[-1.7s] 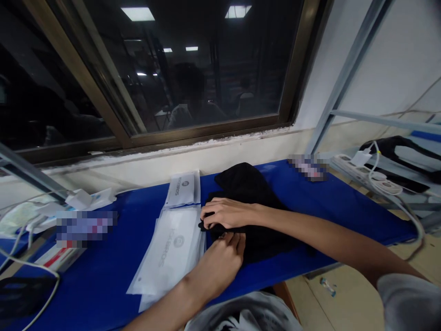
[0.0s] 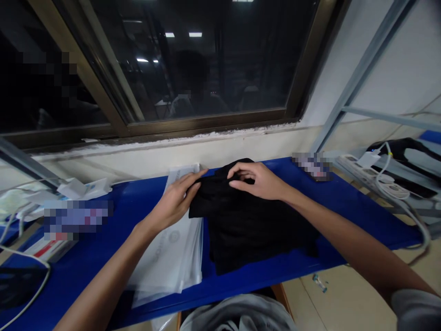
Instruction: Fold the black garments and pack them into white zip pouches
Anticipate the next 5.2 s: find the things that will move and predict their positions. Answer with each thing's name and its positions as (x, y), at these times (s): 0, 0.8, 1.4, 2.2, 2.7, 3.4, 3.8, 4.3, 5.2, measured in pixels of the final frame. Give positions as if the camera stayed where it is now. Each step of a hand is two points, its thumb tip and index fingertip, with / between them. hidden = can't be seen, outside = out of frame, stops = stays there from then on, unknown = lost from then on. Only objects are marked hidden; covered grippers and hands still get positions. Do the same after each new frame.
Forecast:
black fabric garment: (217, 196) (209, 201) (212, 193) (220, 186) (213, 190) hidden hidden hidden hidden
white ROCKBROS zip pouch: (167, 248) (167, 248) (167, 248) (167, 248) (172, 238) (186, 218) (198, 194) (210, 198) (183, 183)
left hand: (200, 185)/(208, 170) (203, 192)/(207, 173) (195, 187)/(197, 175) (180, 207)/(182, 203) (203, 208)/(201, 185) (218, 224)/(235, 203) (186, 184)/(181, 172) (206, 197)/(200, 182) (184, 181)/(183, 174)
right hand: (230, 186)/(229, 182) (208, 199)/(212, 197) (207, 182)/(208, 182) (214, 170)/(214, 174) (210, 190)/(208, 179) (205, 205)/(210, 193) (212, 194)/(209, 179) unknown

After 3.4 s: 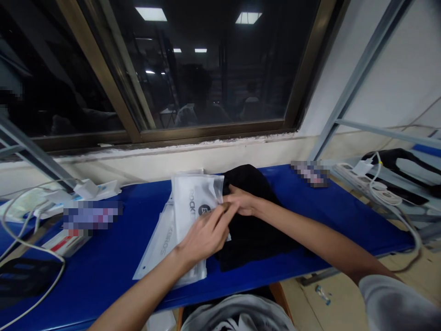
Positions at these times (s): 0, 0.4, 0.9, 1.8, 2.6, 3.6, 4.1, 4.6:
white ROCKBROS zip pouch: (198, 211) (209, 191) (218, 196) (195, 182) (226, 180) (210, 197) (234, 178) (215, 188)
left hand: (223, 221)/(239, 200) (195, 184)/(190, 174) (213, 196)/(207, 184) (193, 182)/(191, 176) (178, 180)/(171, 177) (206, 200)/(207, 197) (202, 191)/(202, 192) (177, 177)/(177, 183)
right hand: (212, 204)/(216, 194) (218, 193)/(215, 181) unknown

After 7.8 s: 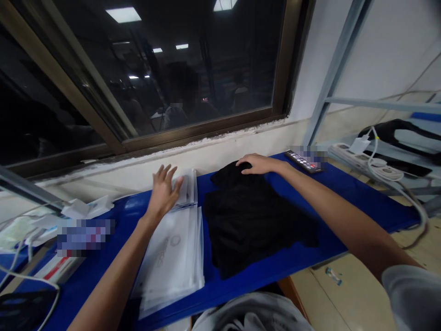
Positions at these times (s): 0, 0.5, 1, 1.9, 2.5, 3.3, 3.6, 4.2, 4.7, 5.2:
black fabric garment: (248, 216) (248, 216) (248, 216) (249, 215) (245, 208) (241, 213) stops
right hand: (242, 171)/(236, 166) (255, 153)/(251, 152) (242, 172)/(234, 159) (251, 168)/(245, 169) (256, 174)/(252, 174) (272, 187)/(267, 189) (273, 198)/(272, 198) (274, 185)/(273, 184) (267, 190)/(257, 186) (262, 204)/(251, 193)

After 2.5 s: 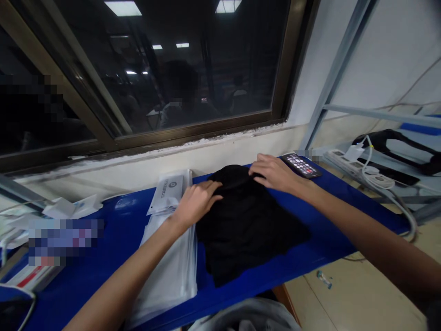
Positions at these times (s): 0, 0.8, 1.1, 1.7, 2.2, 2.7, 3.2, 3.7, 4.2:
black fabric garment: (241, 211) (237, 217) (237, 214) (236, 215) (236, 215) (238, 217) (240, 212) (250, 193) (242, 210)
left hand: (220, 197)/(222, 185) (206, 213)/(213, 198) (206, 219)/(208, 214) (197, 207)/(196, 207) (206, 207)/(212, 203) (224, 218)/(228, 207) (229, 208)/(235, 201) (225, 192)/(231, 191) (238, 244)/(235, 242)
right hand: (253, 178)/(250, 177) (269, 192)/(264, 193) (270, 203)/(269, 202) (272, 190)/(271, 188) (264, 195)/(255, 190) (258, 209)/(247, 197) (256, 204)/(250, 196) (277, 193)/(272, 192) (248, 192)/(241, 196)

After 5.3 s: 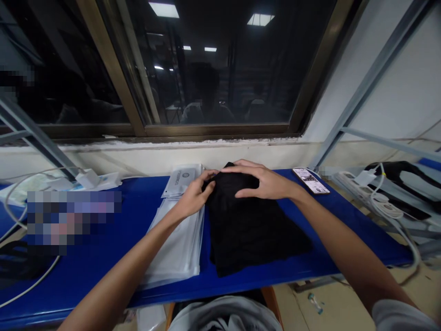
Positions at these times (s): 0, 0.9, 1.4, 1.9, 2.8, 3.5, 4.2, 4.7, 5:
black fabric garment: (233, 187) (224, 200) (233, 176) (231, 183) (232, 187) (230, 189) (252, 223) stops
white ROCKBROS zip pouch: (175, 239) (175, 239) (175, 239) (175, 239) (175, 239) (202, 194) (200, 211) (201, 216) (200, 215)
left hand: (216, 183)/(222, 174) (214, 190)/(228, 188) (196, 223)/(191, 215) (193, 231)/(193, 220) (167, 225)/(180, 213) (212, 200)/(218, 182) (213, 212)/(221, 193) (216, 219)/(224, 205) (219, 216)/(223, 203)
right hand: (237, 191)/(224, 171) (222, 212)/(217, 178) (231, 175)/(230, 172) (228, 178)/(226, 174) (233, 182)/(228, 177) (228, 190)/(227, 187) (276, 178)/(271, 175) unknown

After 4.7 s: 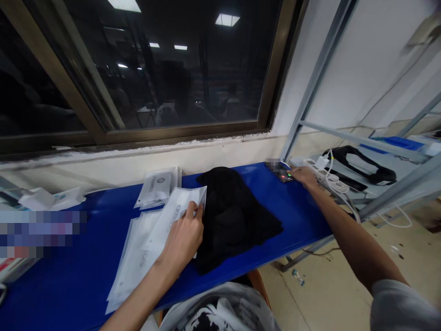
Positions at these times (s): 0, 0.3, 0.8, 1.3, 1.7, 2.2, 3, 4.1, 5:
black fabric garment: (226, 221) (226, 221) (222, 221) (234, 244) (239, 258) (233, 239) (215, 214) (210, 190) (216, 205)
white ROCKBROS zip pouch: (178, 222) (176, 220) (164, 224) (166, 229) (166, 229) (166, 229) (166, 229) (163, 230) (182, 198)
left hand: (194, 221)/(202, 206) (197, 218)/(200, 205) (194, 215)/(195, 206) (225, 255)/(232, 258) (221, 276)/(241, 264) (225, 252)/(214, 221) (213, 228)/(212, 218) (191, 209)/(186, 205) (195, 214)/(207, 193)

